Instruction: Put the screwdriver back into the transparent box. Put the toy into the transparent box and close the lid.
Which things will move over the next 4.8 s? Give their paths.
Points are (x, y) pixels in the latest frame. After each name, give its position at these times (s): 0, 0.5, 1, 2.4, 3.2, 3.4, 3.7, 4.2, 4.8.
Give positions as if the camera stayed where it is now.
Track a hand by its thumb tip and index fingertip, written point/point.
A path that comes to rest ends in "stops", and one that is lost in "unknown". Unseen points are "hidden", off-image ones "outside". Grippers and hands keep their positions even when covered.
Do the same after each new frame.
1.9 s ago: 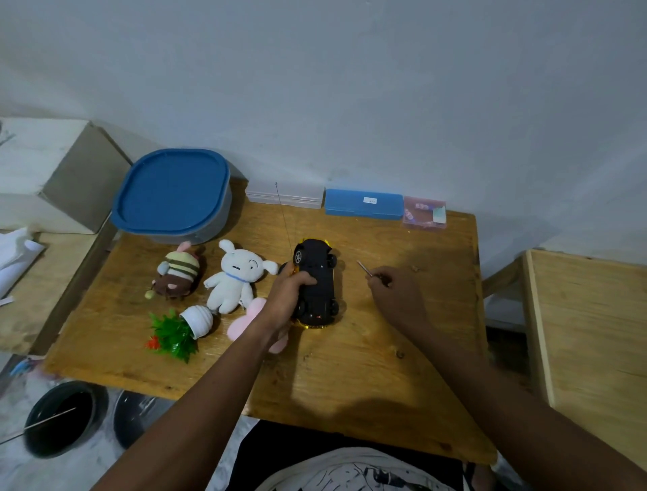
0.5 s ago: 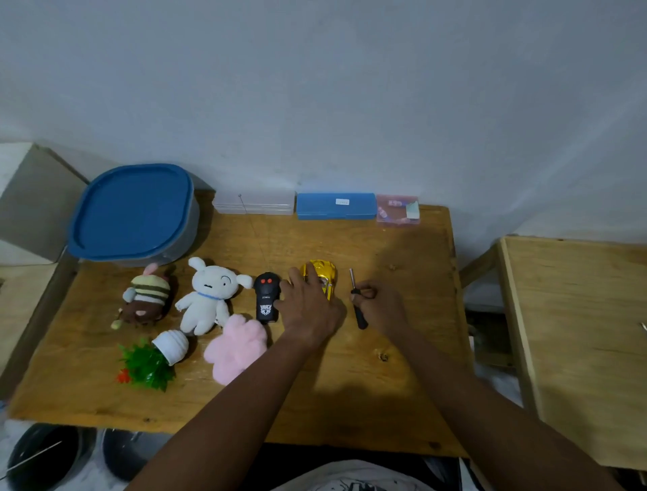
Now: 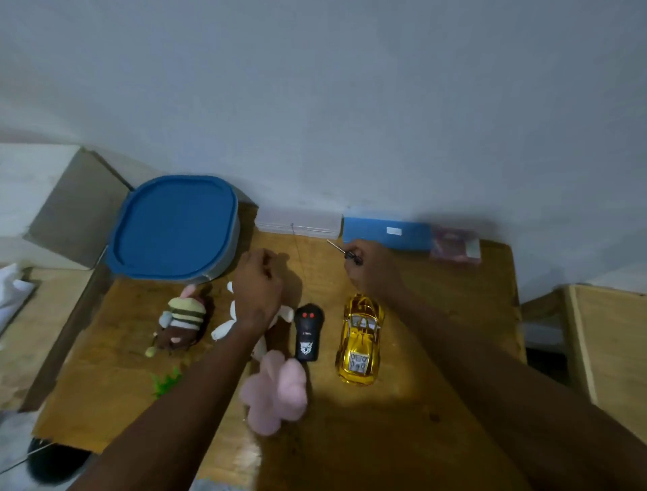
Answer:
black-handled screwdriver: (349, 254) (316, 220) (321, 203) hidden hidden hidden hidden hidden hidden
long transparent case: (298, 223) (283, 216) (293, 218) (296, 221) (298, 220) (299, 220) (294, 225) stops
left hand: (271, 265)/(273, 260) (273, 224)/(251, 206) (273, 221)/(264, 217) (281, 233)/(266, 213) (277, 230)/(269, 214) (276, 234)/(270, 213) (261, 252)/(262, 233) (120, 241)/(108, 232) (138, 238)/(109, 235)
right hand: (345, 262)/(342, 253) (317, 228)/(316, 222) (322, 207)/(319, 201) (321, 238)/(320, 234) (321, 240)/(319, 237) (327, 250)/(318, 235) (333, 253)/(329, 239) (218, 261)/(217, 264) (204, 216)/(223, 217)

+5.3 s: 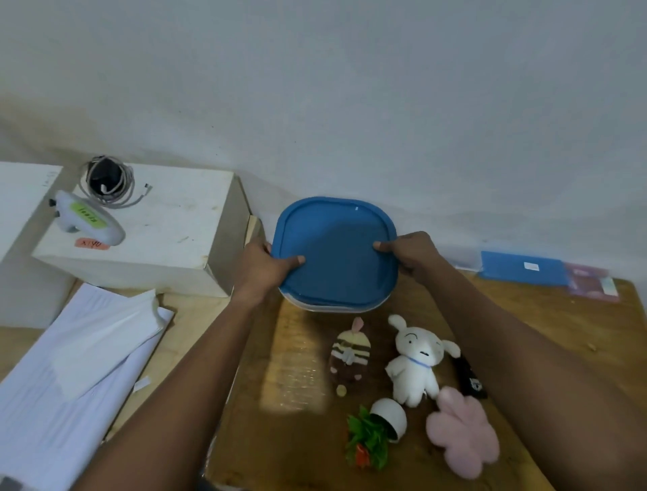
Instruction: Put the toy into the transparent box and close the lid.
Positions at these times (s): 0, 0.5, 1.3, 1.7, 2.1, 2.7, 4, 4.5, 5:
blue container lid: (335, 252) (286, 294) (282, 390) (285, 392) stops
white dog plush: (417, 361) (417, 361) (417, 361) (417, 361) (417, 361) (425, 355) (331, 266) (307, 269) (310, 270)
pink flower plush: (462, 431) (462, 431) (462, 431) (462, 431) (462, 431) (462, 431) (434, 288) (397, 275) (366, 264)
black remote control: (469, 378) (469, 378) (469, 378) (469, 378) (469, 378) (467, 355) (454, 238) (354, 222) (358, 218)
left hand: (305, 257)/(279, 255) (231, 293)/(225, 285) (249, 403)/(231, 390) (284, 393)/(252, 350) (407, 388)/(402, 350) (436, 378)/(419, 325) (355, 278)/(315, 249) (314, 281)/(294, 250) (317, 281)/(296, 251)
right hand: (373, 245)/(387, 251) (351, 301)/(365, 301) (346, 378)/(344, 362) (354, 377)/(352, 361) (449, 404)/(464, 383) (463, 368)/(482, 346) (443, 249)/(449, 236) (364, 235)/(353, 214) (376, 221)/(370, 212)

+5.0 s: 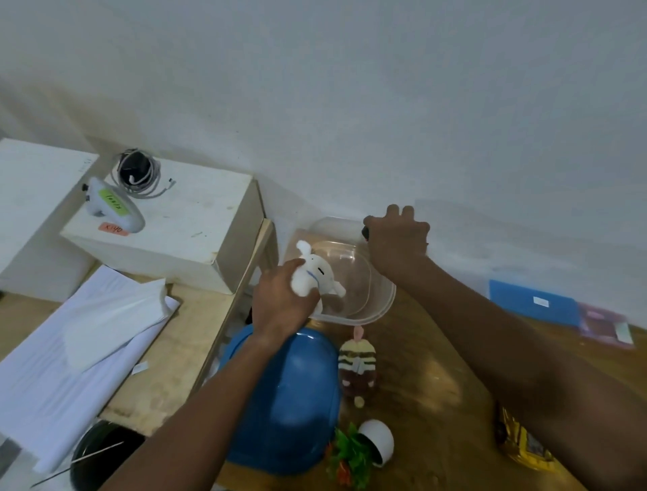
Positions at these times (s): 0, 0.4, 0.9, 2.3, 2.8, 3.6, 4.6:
white dog plush: (313, 278) (314, 278) (329, 271) (326, 277) stops
pink flower plush: (367, 279) (349, 270) (362, 267) (372, 252) stops
black remote control: (366, 233) (340, 234) (349, 249) stops
striped brown bee plush: (357, 366) (357, 366) (357, 366) (315, 250) (320, 250) (313, 271) (321, 297)
toy plant in white pot: (362, 450) (362, 450) (362, 450) (361, 272) (348, 296) (350, 296) (354, 305)
left hand: (318, 289)/(301, 258) (318, 290)/(304, 260) (326, 287)/(317, 272) (324, 247)/(309, 237) (317, 244)/(308, 239) (322, 271)/(307, 257) (323, 300)/(327, 280)
right hand: (383, 237)/(378, 229) (344, 249)/(337, 232) (364, 267)/(364, 243) (372, 292)/(368, 261) (362, 298)/(353, 286) (364, 300)/(357, 286) (372, 299)/(357, 290)

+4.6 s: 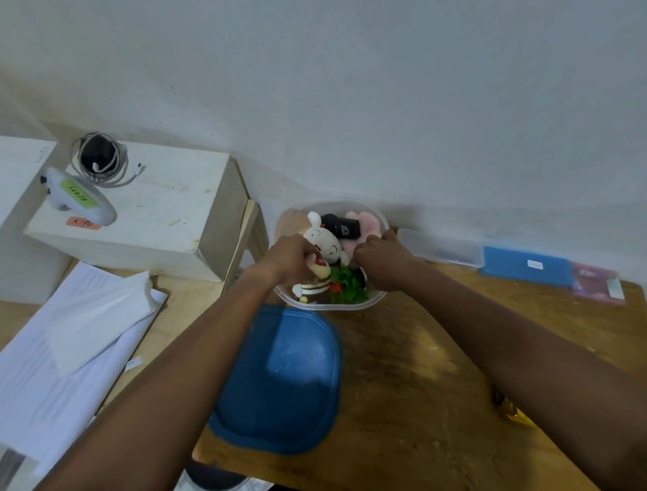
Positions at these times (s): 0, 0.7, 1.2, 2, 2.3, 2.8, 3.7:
blue container lid: (275, 379) (275, 379) (282, 388) (332, 255) (334, 250) (334, 250) (334, 245)
left hand: (316, 281)/(318, 260) (292, 315)/(282, 301) (227, 393)/(204, 376) (279, 247)/(282, 229) (279, 229)/(279, 208) (282, 229)/(283, 205) (283, 225)/(281, 203)
right hand: (366, 276)/(350, 268) (349, 343)/(358, 342) (343, 382)/(353, 391) (388, 239)/(387, 240) (389, 240)/(388, 231) (390, 242)/(400, 223) (391, 235)/(389, 220)

